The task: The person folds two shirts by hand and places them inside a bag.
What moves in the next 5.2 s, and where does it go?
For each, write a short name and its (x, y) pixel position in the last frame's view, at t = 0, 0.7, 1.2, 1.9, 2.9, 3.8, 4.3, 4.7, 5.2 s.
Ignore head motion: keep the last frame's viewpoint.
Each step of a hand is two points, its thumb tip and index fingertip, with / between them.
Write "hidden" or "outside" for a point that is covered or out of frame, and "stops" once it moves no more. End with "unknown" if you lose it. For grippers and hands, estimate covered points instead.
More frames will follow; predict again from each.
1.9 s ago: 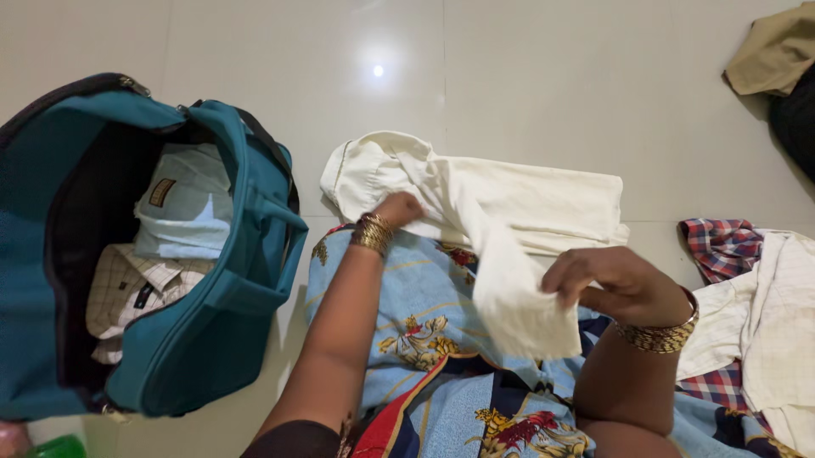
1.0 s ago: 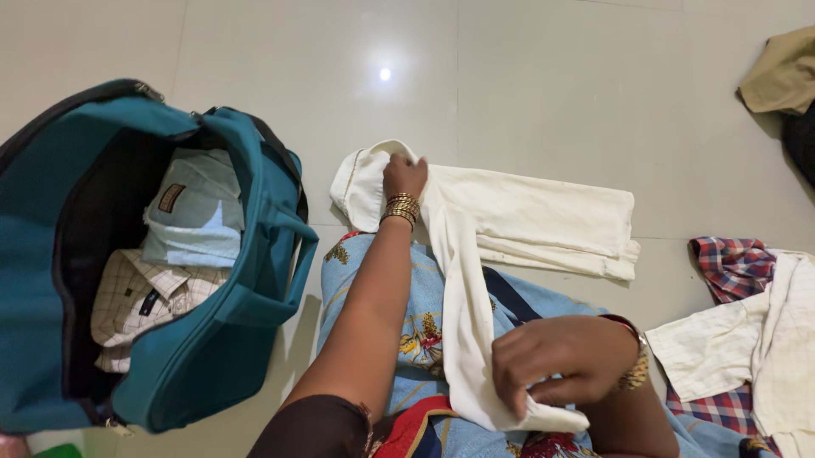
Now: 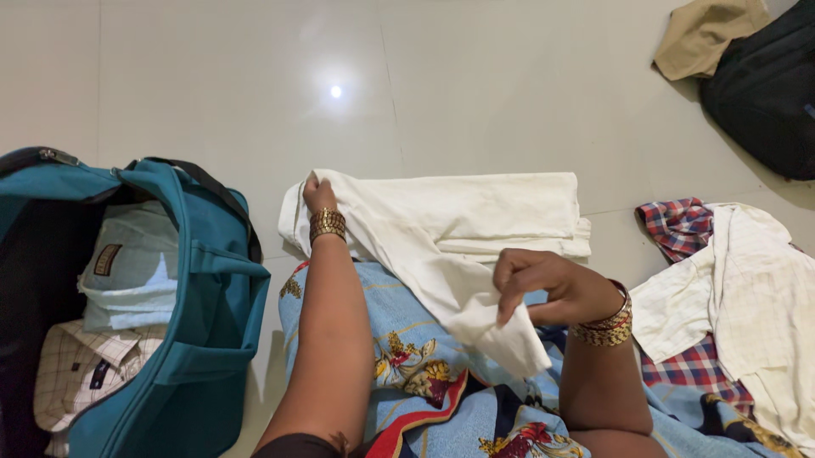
cream long-sleeved shirt: (433, 223) (447, 222) (448, 223) (441, 203) (441, 198) (437, 194) (441, 195) (435, 213) (444, 191)
left hand: (326, 179)/(327, 173) (350, 172)/(324, 164) (353, 183)/(321, 163) (321, 172)/(305, 165) (373, 188)/(361, 174) (363, 152)/(358, 152) (359, 150)/(348, 145) (361, 182)/(354, 175) (368, 160)/(362, 161)
right hand: (519, 320)/(506, 322) (639, 288)/(632, 267) (597, 276)/(602, 255) (667, 175)/(683, 175) (590, 187)/(591, 186) (591, 170)/(595, 169) (558, 192)/(573, 180) (431, 261)/(437, 248) (442, 227)/(442, 227)

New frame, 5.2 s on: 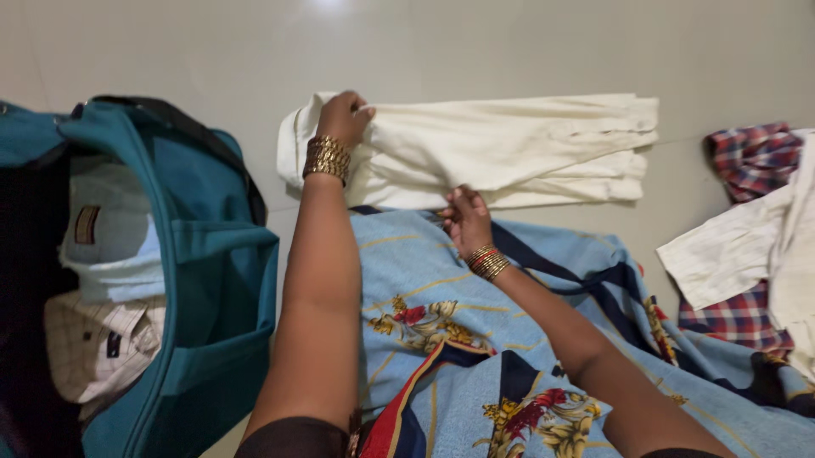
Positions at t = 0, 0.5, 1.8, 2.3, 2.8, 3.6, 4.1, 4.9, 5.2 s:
cream long-sleeved shirt: (461, 150) (450, 158) (444, 155) (440, 158) (443, 159) (471, 160) (477, 140) (440, 139) (441, 142)
left hand: (371, 112)/(363, 112) (370, 120)/(361, 122) (415, 127)/(406, 108) (373, 133)/(367, 131) (376, 95)/(363, 96) (352, 77)/(364, 67) (433, 100)/(425, 75) (388, 112)/(382, 80) (398, 115)/(392, 86)
right hand: (458, 193)/(458, 192) (441, 191)/(444, 192) (472, 155)/(472, 139) (622, 122)/(627, 106) (633, 120)/(643, 114) (413, 171)/(413, 128) (424, 141)/(432, 99) (581, 151)/(605, 126) (553, 145)/(566, 125)

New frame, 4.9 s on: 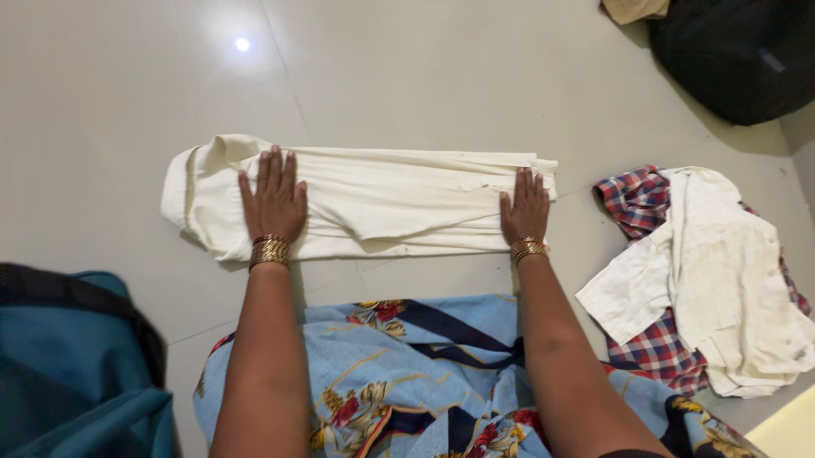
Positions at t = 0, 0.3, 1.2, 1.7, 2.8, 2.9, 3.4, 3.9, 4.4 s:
cream long-sleeved shirt: (363, 200) (364, 203) (368, 204) (376, 211) (378, 204) (369, 208) (368, 213) stops
left hand: (302, 183)/(290, 151) (312, 184)/(303, 155) (360, 200)/(355, 165) (364, 207)/(356, 173) (304, 180)/(272, 143) (302, 182)/(269, 144) (316, 193)/(280, 156) (356, 216)/(312, 167) (360, 241)/(332, 176)
right hand: (504, 192)/(522, 166) (476, 190)/(485, 169) (506, 181)/(527, 157) (510, 193)/(531, 169) (366, 206)/(373, 170) (365, 209)/(372, 172) (547, 238)/(552, 228) (531, 207)/(556, 214) (530, 210)/(545, 213)

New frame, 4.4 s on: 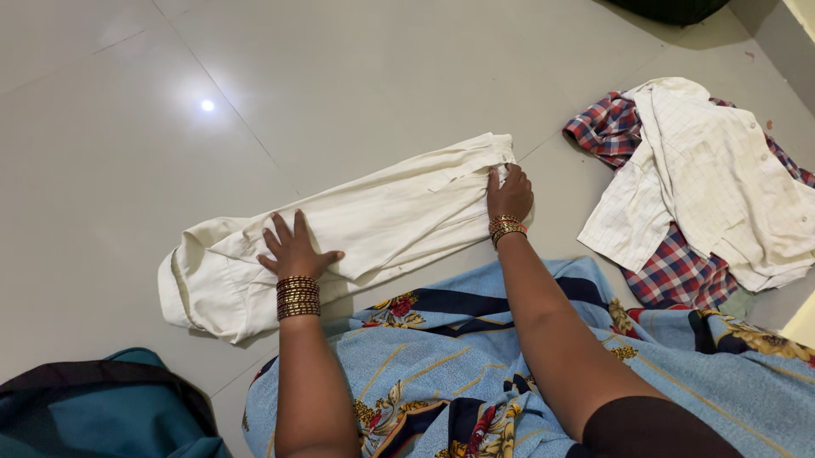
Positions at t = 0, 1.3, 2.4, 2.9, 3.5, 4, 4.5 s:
cream long-sleeved shirt: (344, 235) (335, 242) (294, 246) (287, 241) (289, 258) (314, 227) (307, 234)
left hand: (343, 259)/(296, 211) (357, 211)/(355, 195) (328, 213)/(339, 200) (335, 193)/(317, 188) (347, 215)/(327, 202) (397, 228)/(388, 194) (405, 223)/(396, 192)
right hand: (492, 170)/(509, 167) (489, 188)/(495, 172) (409, 223)/(410, 203) (397, 202)/(399, 178) (370, 219)/(370, 185) (395, 199)/(399, 169) (404, 200)/(407, 173)

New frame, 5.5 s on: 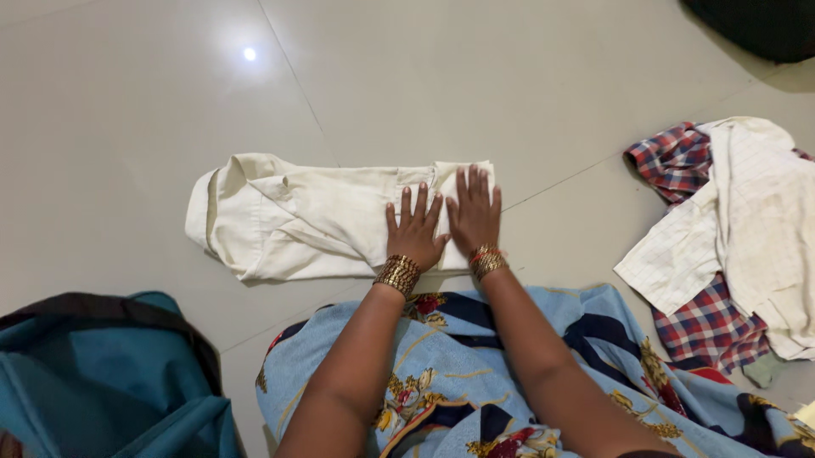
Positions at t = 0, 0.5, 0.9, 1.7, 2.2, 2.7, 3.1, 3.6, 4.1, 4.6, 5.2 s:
cream long-sleeved shirt: (344, 220) (347, 225) (351, 226) (355, 222) (353, 224) (348, 223) (350, 221) (359, 221) (364, 215) (395, 213) (399, 211)
left hand: (447, 237)/(438, 194) (449, 238)/(440, 193) (451, 239)/(442, 198) (455, 230)/(440, 192) (464, 213)/(431, 183) (441, 207)/(439, 185) (444, 207)/(440, 184) (433, 199)/(438, 178) (367, 223)/(342, 206) (400, 226)/(380, 210) (405, 227)/(384, 219)
right hand: (448, 201)/(463, 170) (459, 185)/(481, 155) (495, 214)/(504, 211) (486, 210)/(487, 199) (479, 214)/(484, 195) (455, 218)/(464, 196) (460, 215)/(469, 194) (500, 213)/(515, 194) (443, 212)/(465, 183) (455, 199)/(478, 168) (470, 187)/(472, 162)

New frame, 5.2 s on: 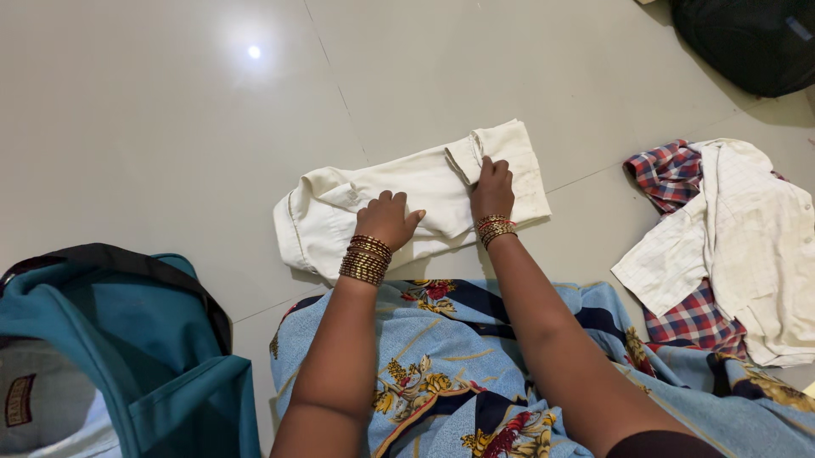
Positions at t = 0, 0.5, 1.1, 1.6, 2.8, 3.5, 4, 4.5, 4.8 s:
cream long-sleeved shirt: (414, 200) (414, 197) (406, 204) (402, 202) (393, 205) (391, 206) (367, 208) stops
left hand: (422, 213)/(401, 205) (424, 215)/(403, 207) (424, 216)/(403, 206) (419, 209)/(399, 208) (448, 219)/(448, 180) (457, 203)/(446, 182) (448, 196)/(447, 173) (435, 193)/(413, 157) (434, 192)/(403, 153)
right hand: (481, 183)/(485, 159) (527, 166)/(526, 151) (453, 203)/(446, 177) (432, 201)/(439, 171) (466, 163)/(471, 137) (462, 166)/(470, 141) (453, 197)/(451, 175) (454, 186)/(461, 159) (480, 184)/(504, 159)

